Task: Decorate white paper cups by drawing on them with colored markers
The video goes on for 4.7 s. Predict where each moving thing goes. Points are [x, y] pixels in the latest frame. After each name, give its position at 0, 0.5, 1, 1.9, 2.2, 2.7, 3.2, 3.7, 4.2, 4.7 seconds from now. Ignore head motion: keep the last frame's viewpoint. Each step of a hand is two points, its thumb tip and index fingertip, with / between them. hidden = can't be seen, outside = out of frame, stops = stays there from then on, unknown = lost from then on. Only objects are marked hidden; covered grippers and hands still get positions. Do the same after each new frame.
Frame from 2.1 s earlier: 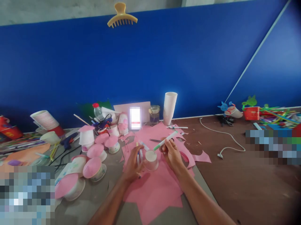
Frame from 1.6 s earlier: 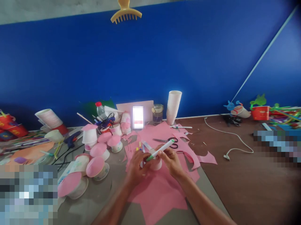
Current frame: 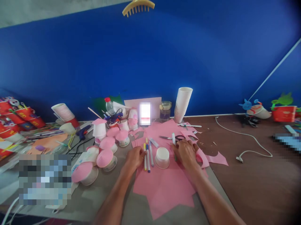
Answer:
white marker with green cap: [174, 141] [162, 146] stops
white marker with yellow end: [145, 157] [142, 157] [146, 158] [159, 160] [158, 160] [145, 152] [148, 154] [159, 159] [172, 144] [179, 144]
yellow marker cap: [144, 147] [144, 148] [150, 150] [166, 155] [164, 156] [178, 138] [171, 143] stops
white paper cup: [163, 157] [163, 157] [163, 157] [163, 157] [163, 157] [163, 157] [163, 157] [161, 158] [160, 159] [156, 155]
left hand: [145, 152]/[143, 155] [141, 153]/[142, 146] unknown
right hand: [172, 143]/[176, 149] [175, 142]/[174, 145] [175, 140]/[173, 139] [166, 151]/[165, 156] [167, 151]/[165, 155] [179, 140]/[175, 138] [174, 144]/[169, 138] [160, 165]/[150, 159] [168, 145]/[166, 140] [180, 145]/[176, 143]

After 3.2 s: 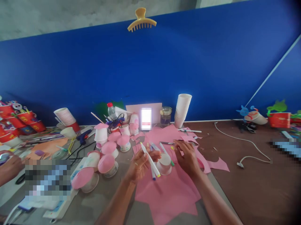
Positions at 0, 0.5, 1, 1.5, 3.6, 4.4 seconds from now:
white marker with yellow end: [150, 159] [162, 164] [174, 150] [181, 149] [176, 163] [176, 163]
white paper cup: [165, 164] [163, 164] [162, 164] [159, 160] [159, 163] [159, 163]
left hand: [149, 154]/[150, 152] [153, 160]/[158, 158] [166, 176]/[159, 149] [158, 160]/[157, 154] [159, 162]/[161, 152] [159, 162]/[160, 151]
right hand: [176, 149]/[171, 143] [163, 171]/[153, 164] [170, 151]/[168, 145] [182, 151]/[178, 148] [166, 159]/[165, 160] [166, 159]/[166, 159]

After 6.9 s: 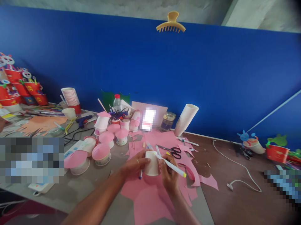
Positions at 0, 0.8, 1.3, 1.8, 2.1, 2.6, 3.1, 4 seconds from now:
white marker with yellow end: hidden [173, 164] [174, 167] [167, 170] [165, 169] [171, 166] [168, 169] [172, 166]

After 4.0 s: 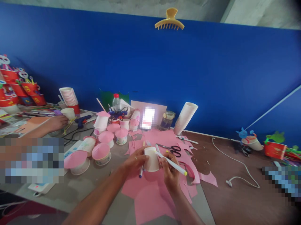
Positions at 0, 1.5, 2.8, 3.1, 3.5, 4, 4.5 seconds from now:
white marker with yellow end: [172, 164] [166, 159] [166, 170] [165, 168] stops
left hand: [151, 157]/[155, 148] [149, 150]/[153, 146] [153, 158]/[153, 149] stops
right hand: [163, 158]/[162, 158] [158, 157]/[161, 149] [160, 164]/[156, 157] stops

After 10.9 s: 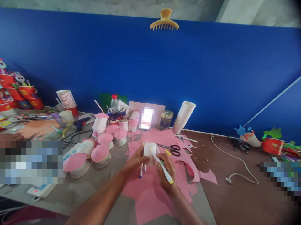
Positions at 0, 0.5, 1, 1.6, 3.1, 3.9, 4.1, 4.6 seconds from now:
white marker with yellow end: [163, 169] [162, 168] [165, 166] [165, 168] [164, 169] [164, 168] [164, 168] [171, 161]
right hand: [158, 163]/[156, 157] [157, 163]/[155, 157] [159, 159]/[158, 155] [158, 161]/[157, 156] [157, 162]/[157, 156] [157, 161]/[157, 155] [157, 161]/[156, 156] [166, 157]/[165, 149]

